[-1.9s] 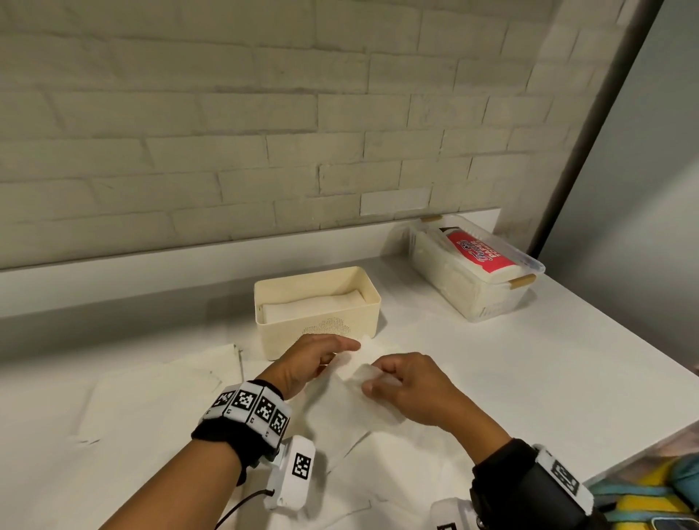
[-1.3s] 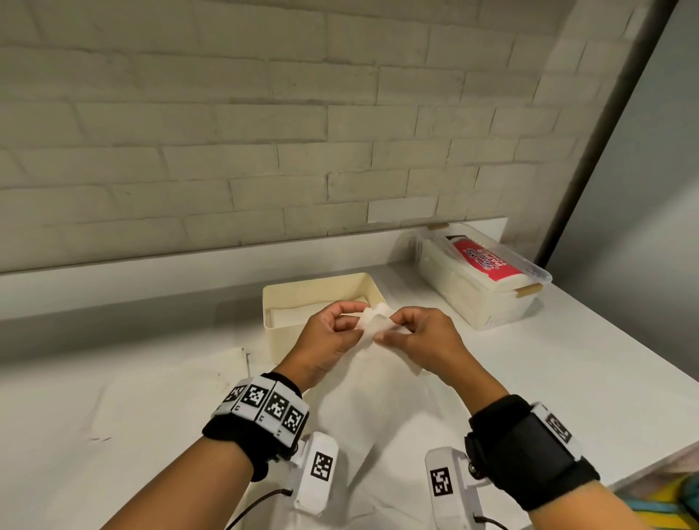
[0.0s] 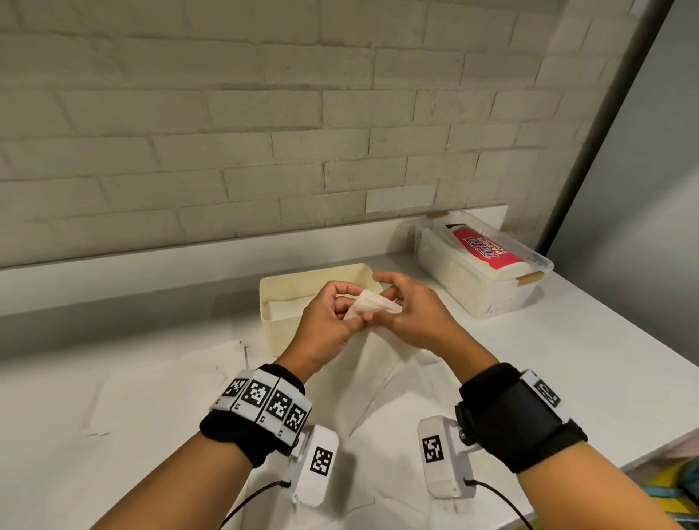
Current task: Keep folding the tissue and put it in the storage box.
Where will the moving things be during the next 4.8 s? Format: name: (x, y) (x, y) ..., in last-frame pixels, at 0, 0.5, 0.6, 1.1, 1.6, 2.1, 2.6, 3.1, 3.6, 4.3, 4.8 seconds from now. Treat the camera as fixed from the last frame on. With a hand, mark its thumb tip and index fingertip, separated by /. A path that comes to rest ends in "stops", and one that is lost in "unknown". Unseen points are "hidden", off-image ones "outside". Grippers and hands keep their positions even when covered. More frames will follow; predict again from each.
white tissue: (360, 366) (408, 289) (424, 286) (445, 330) (459, 315) (413, 377) (367, 357) (357, 353) (350, 339) (329, 254) (323, 299)
white tissue: hidden hidden hidden (407, 464) (391, 432) (346, 318) hidden hidden hidden hidden hidden
left hand: (373, 319)/(361, 293) (353, 361)/(353, 349) (367, 394)/(371, 379) (405, 452)/(418, 423) (397, 417)/(399, 397) (348, 294)/(343, 289) (359, 283)/(382, 300) (381, 318)/(375, 286) (372, 301)/(363, 295) (293, 249)/(283, 247) (282, 287)/(283, 286)
right hand: (366, 312)/(366, 280) (451, 234)/(440, 228) (469, 229)/(457, 224) (481, 267)/(469, 262) (490, 266)/(482, 261) (411, 304)/(402, 301) (362, 296)/(353, 276) (355, 285)/(341, 242) (343, 277)/(335, 227) (381, 222)/(378, 212) (353, 299)/(359, 291)

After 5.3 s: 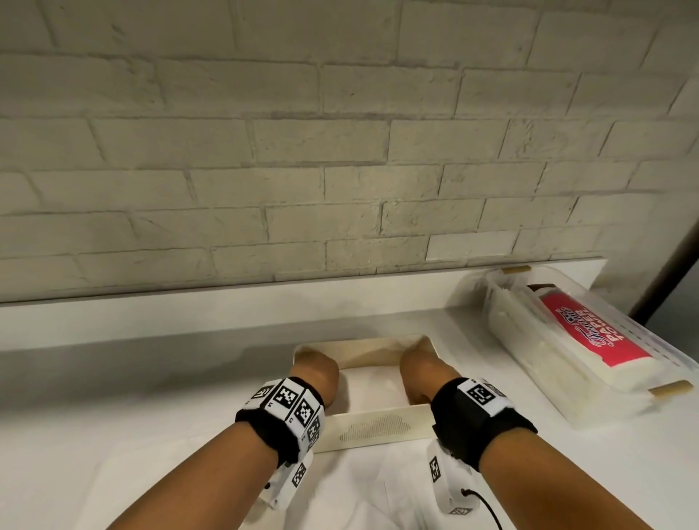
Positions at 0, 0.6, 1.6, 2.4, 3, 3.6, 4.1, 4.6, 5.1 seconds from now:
white tissue: (371, 389) (388, 392) (363, 419) stops
left hand: (320, 383)/(321, 374) (364, 384)/(352, 368) outside outside outside/(407, 489) outside/(395, 487) outside/(403, 498) outside/(408, 497) (394, 516)/(389, 492)
right hand: (413, 379)/(412, 367) (412, 380)/(407, 341) outside (426, 524)/(410, 511) outside outside outside outside/(414, 501) outside

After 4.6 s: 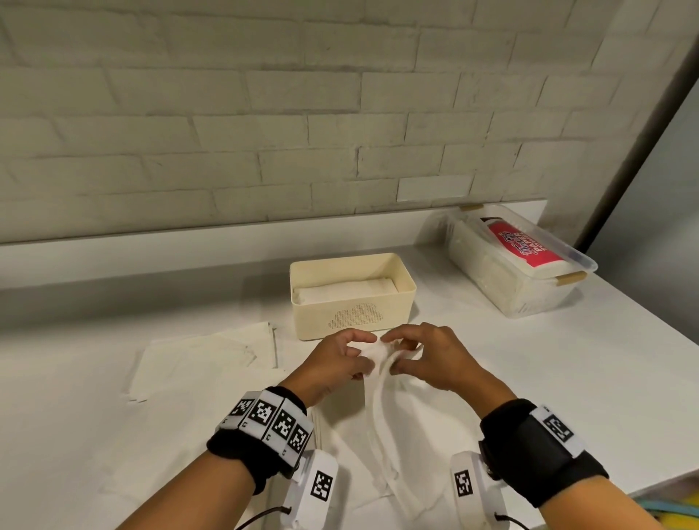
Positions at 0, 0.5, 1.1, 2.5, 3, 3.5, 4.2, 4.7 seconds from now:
white tissue: (404, 424) (400, 416) (405, 417) (390, 368) (393, 348) (386, 334) (384, 317) (378, 337)
left hand: (372, 365)/(378, 340) (368, 351)/(364, 338) (385, 360)/(379, 344) (367, 296)/(360, 302) (378, 270)/(370, 277) (388, 272)/(380, 282) (376, 324)/(372, 313) (340, 316)/(333, 310)
right hand: (388, 368)/(381, 341) (421, 374)/(422, 365) (390, 364)/(385, 355) (428, 334)/(423, 328) (411, 309)/(395, 305) (392, 297)/(384, 269) (397, 266)/(403, 261) (424, 324)/(430, 324)

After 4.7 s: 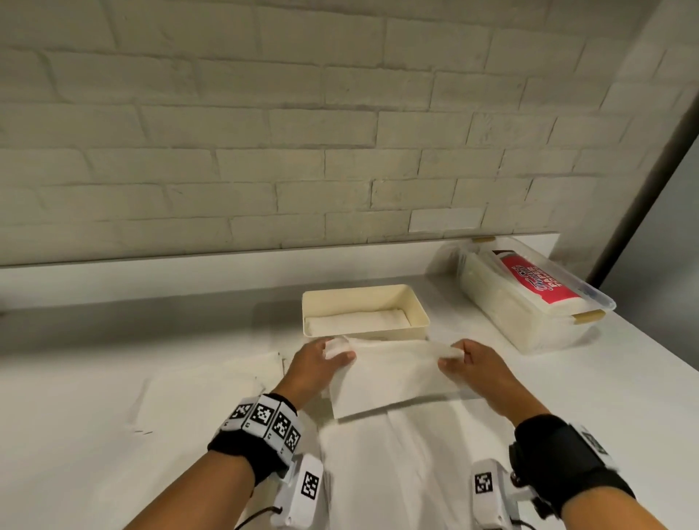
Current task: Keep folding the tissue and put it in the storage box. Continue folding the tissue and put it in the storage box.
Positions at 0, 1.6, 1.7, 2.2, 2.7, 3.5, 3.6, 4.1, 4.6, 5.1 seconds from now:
white tissue: (391, 374) (360, 292) (360, 291) (359, 307) (361, 305) (358, 310) (360, 308) (368, 323) stops
white tissue: hidden hidden hidden hidden hidden hidden hidden (436, 455) (436, 455) (476, 522)
left hand: (353, 350)/(345, 342) (312, 287)/(320, 297) (311, 289)/(318, 293) (324, 312)/(330, 299) (315, 311)/(317, 308) (324, 321)/(320, 326) (332, 325)/(324, 327) (408, 400)/(403, 387) (433, 478)/(453, 471) (443, 470)/(448, 471)
right hand: (439, 361)/(445, 362) (415, 277)/(412, 278) (417, 278)/(412, 279) (406, 299)/(391, 288) (399, 306)/(400, 307) (392, 331)/(395, 331) (389, 325)/(396, 327) (437, 409)/(432, 386) outside/(457, 489) (462, 513)/(453, 486)

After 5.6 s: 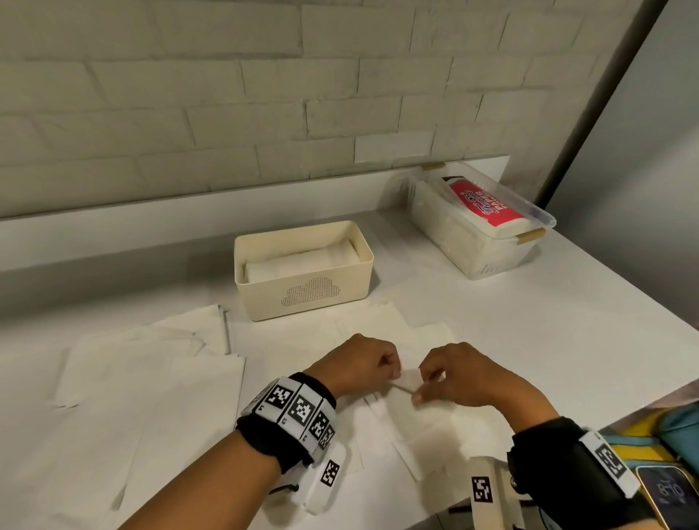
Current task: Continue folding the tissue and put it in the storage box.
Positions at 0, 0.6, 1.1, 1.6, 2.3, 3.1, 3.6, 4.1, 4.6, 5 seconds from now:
white tissue: (417, 421) (427, 267) (421, 282) (397, 284) (392, 273) (464, 271) (456, 309) (449, 318) (413, 285) (401, 272)
left hand: (394, 367)/(397, 371) (397, 434)/(413, 407) (406, 341)/(407, 338) (386, 268)/(387, 251) (387, 226)/(379, 224) (438, 452)/(439, 426) (425, 453)/(419, 443) (413, 368)/(425, 363) (407, 250)/(408, 240) (409, 234)/(400, 230)
right hand: (411, 401)/(435, 391) (463, 232)/(458, 228) (450, 238)/(441, 232) (405, 236)/(396, 236) (384, 220)/(377, 225) (482, 219)/(476, 210) (469, 255)/(463, 248) (452, 263)/(448, 256) (424, 211)/(429, 229) (406, 203)/(400, 219)

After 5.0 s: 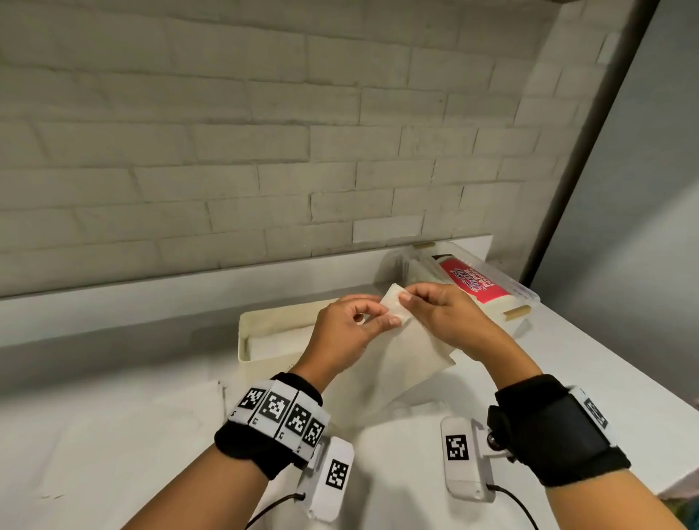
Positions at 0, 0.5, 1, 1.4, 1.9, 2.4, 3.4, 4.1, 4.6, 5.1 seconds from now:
white tissue: (395, 355) (390, 341) (384, 328) (385, 322) (438, 320) (419, 338) (388, 340) (371, 322) (367, 309) (321, 306)
left hand: (401, 318)/(393, 315) (383, 300)/(376, 306) (375, 317)/(364, 298) (370, 332)/(358, 315) (389, 456)/(393, 442) (392, 408)/(392, 409) (389, 292)/(386, 289) (369, 281)/(359, 287) (343, 321)/(336, 338) (282, 300)/(277, 292)
right hand: (398, 291)/(393, 305) (386, 282)/(377, 298) (383, 285)/(381, 284) (400, 279)/(401, 271) (459, 280)/(461, 267) (435, 296)/(439, 291) (389, 280)/(381, 300) (374, 272)/(370, 281) (388, 253)/(382, 263) (367, 268)/(370, 268)

